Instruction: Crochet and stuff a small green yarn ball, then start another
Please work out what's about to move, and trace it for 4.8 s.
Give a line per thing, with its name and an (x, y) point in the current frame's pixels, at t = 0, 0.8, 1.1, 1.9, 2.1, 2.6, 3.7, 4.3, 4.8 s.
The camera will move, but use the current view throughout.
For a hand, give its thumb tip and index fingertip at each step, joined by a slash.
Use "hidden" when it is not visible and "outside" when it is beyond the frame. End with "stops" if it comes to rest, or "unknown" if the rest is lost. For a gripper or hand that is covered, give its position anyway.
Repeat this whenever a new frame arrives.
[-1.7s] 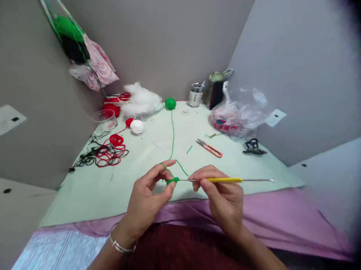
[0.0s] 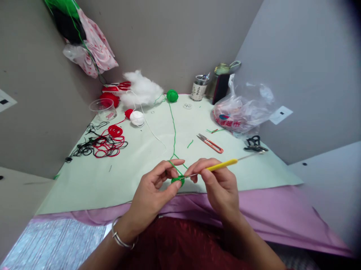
yellow-handled crochet hook: (221, 165) (194, 208) (224, 180) (211, 159) (214, 171) (219, 162) (196, 209) (224, 174) (215, 177)
small green crocheted piece: (178, 181) (177, 175) (175, 176) (177, 183) (184, 180) (179, 180) (182, 176) (173, 175) (184, 179)
left hand: (182, 180)/(184, 164) (181, 173)/(178, 156) (178, 172)/(183, 158) (179, 178)/(188, 164) (189, 182)/(188, 160) (184, 179)/(183, 159) (182, 174)/(182, 155) (174, 172)/(177, 157) (185, 175)/(181, 154)
right hand: (201, 171)/(193, 173) (183, 184)/(169, 186) (196, 176)/(189, 173) (200, 162)/(195, 168) (194, 172)/(188, 172) (201, 166)/(194, 169) (185, 181)/(176, 180) (202, 171)/(196, 172) (189, 177)/(181, 173)

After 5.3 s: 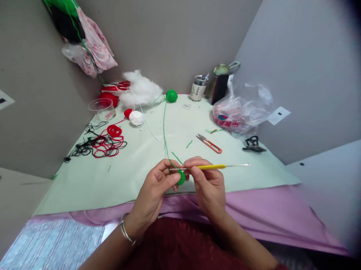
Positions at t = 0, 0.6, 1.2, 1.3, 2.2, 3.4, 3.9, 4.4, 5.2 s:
yellow-handled crochet hook: (210, 167) (226, 146) (181, 139) stops
small green crocheted piece: (180, 178) (190, 192) (175, 130) (177, 129) (175, 129) (163, 147) stops
tuft of white stuffing: hidden hidden hidden hidden hidden hidden hidden (127, 53) (125, 94)
left hand: (185, 173)/(180, 169) (198, 192)/(192, 189) (180, 123)/(178, 125) (181, 122)/(179, 125) (169, 130)/(169, 129) (138, 79)/(136, 72) (146, 81)/(143, 79) (118, 40)/(122, 43) (125, 88)/(127, 89)
right hand: (192, 166)/(185, 167) (210, 139)/(205, 141) (188, 127)/(184, 124) (179, 131)/(176, 129) (176, 128)/(172, 127) (170, 109)/(169, 112) (142, 90)/(144, 87) (149, 85)/(150, 84) unknown

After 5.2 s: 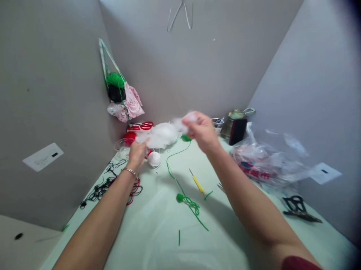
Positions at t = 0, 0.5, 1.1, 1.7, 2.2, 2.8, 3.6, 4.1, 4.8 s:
small green crocheted piece: (180, 198) (180, 198) (188, 180) (183, 180) (185, 180) (186, 188) (186, 189) (199, 184) (194, 183)
tuft of white stuffing: (148, 139) (152, 153) (170, 189) (174, 178) (177, 181) (177, 183) (178, 180) (192, 188) (189, 188)
left hand: (149, 135)/(150, 134) (165, 155)/(163, 147) (181, 173)/(178, 172) (183, 181)/(180, 182) (183, 182)/(180, 181) (174, 162)/(183, 166) (186, 177)/(179, 169) (165, 168)/(159, 163) (167, 134)/(157, 128)

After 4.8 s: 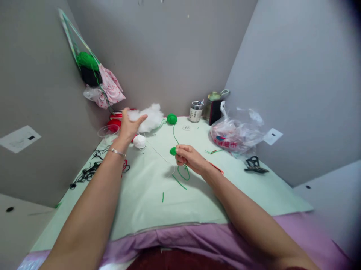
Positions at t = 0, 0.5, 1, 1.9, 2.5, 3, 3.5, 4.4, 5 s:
tuft of white stuffing: (168, 154) (169, 154) (168, 154) (173, 153) (172, 155) (165, 153) (169, 154) (173, 159) (172, 160)
left hand: (147, 113)/(137, 108) (175, 147)/(171, 145) (169, 148)/(168, 148) (172, 152)/(169, 149) (171, 149)/(171, 147) (166, 145)/(164, 141) unknown
right hand: (173, 148)/(180, 154) (174, 149)/(180, 154) (171, 157)/(173, 159) (177, 154)/(177, 156) (178, 155)/(175, 157) (168, 154)/(172, 158) (170, 153)/(175, 156) (176, 154)/(180, 155) (173, 153)/(176, 154)

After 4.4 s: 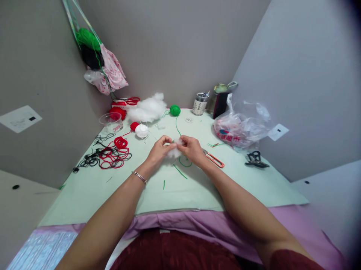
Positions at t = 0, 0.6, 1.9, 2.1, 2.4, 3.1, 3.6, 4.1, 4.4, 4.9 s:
left hand: (177, 143)/(171, 144) (173, 143)/(169, 142) (177, 145)/(174, 143) (176, 145)/(174, 142) (170, 144)/(166, 141) (174, 145)/(169, 143) (176, 143)/(172, 142) (173, 145)/(167, 144) (175, 137)/(172, 141) (172, 145)/(167, 143)

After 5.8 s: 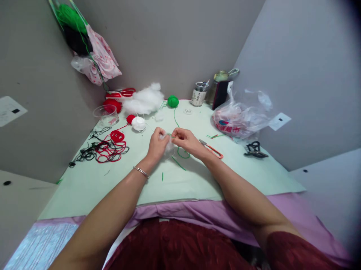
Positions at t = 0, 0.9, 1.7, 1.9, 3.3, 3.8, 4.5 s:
tuft of white stuffing: (169, 146) (169, 148) (172, 142) (172, 142) (172, 146) (175, 141) (172, 142)
left hand: (171, 137)/(164, 136) (174, 136)/(168, 136) (176, 135)/(169, 133) (177, 134)/(170, 132) (174, 136)/(168, 136) stops
right hand: (172, 141)/(175, 141) (175, 141)/(178, 140) (175, 136)/(179, 139) (175, 135)/(180, 138) (176, 140)/(178, 141) (176, 135)/(181, 137) (176, 138)/(180, 139)

